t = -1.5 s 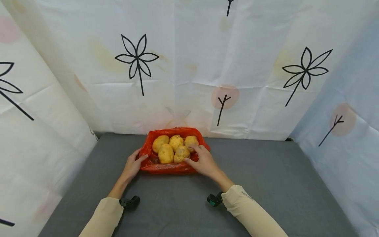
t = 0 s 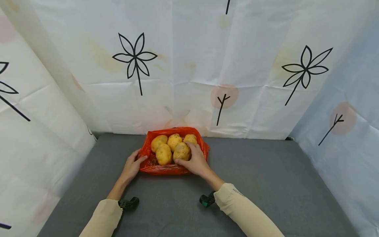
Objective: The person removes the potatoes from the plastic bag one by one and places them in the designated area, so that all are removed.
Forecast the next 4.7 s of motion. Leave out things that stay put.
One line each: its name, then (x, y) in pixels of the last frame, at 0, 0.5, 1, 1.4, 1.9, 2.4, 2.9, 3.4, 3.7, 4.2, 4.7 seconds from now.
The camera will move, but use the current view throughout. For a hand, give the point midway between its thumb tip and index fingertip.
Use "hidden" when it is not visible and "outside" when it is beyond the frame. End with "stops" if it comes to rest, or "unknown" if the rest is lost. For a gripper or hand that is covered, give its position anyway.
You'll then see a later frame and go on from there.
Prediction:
yellow potato: (182, 152) (203, 145) (229, 153) (227, 153) stops
right hand: (179, 151) (202, 144) (228, 149) (226, 149) (223, 149) (223, 147) (205, 139) (184, 139) stops

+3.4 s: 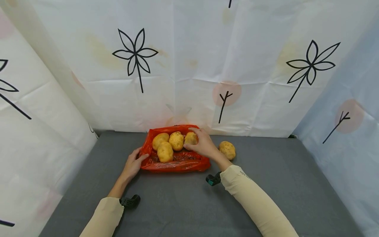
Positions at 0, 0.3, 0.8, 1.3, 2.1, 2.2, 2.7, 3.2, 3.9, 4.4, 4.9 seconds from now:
yellow potato: (191, 140) (191, 139) (191, 140) (191, 138) (212, 135) (217, 135) (238, 137) (244, 149) stops
right hand: (185, 137) (186, 138) (187, 137) (187, 136) (210, 134) (215, 134) (237, 136) (243, 146) (242, 146) (241, 140) (220, 137)

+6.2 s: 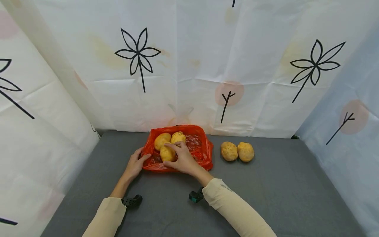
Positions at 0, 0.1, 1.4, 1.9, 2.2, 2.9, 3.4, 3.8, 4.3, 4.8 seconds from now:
yellow potato: (168, 153) (168, 153) (175, 148) (186, 146) (200, 142) (230, 140) (251, 141) (265, 146) (262, 152) (261, 152)
right hand: (162, 154) (162, 154) (169, 148) (182, 145) (196, 141) (228, 139) (250, 138) (265, 141) (261, 146) (259, 146)

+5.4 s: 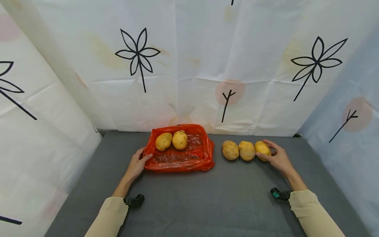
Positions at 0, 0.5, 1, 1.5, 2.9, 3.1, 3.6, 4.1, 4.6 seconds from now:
right hand: (261, 147) (262, 145) (257, 138) (241, 133) (186, 135) (184, 134) (177, 134) (176, 137) (177, 138)

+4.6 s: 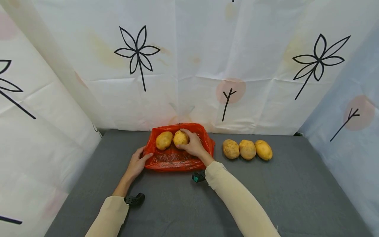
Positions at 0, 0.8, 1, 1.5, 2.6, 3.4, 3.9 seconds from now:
yellow potato: (181, 138) (190, 139) (193, 139) (211, 139) (266, 139) (281, 151) (280, 152)
right hand: (177, 137) (186, 139) (190, 139) (209, 139) (267, 136) (282, 146) (282, 147)

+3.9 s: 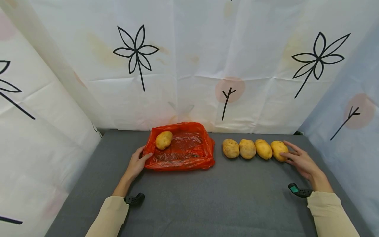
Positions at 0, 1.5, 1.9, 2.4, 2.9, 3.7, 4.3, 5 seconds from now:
right hand: (282, 146) (262, 135) (242, 135) (222, 136) (202, 135) (172, 135) (164, 136) (160, 137)

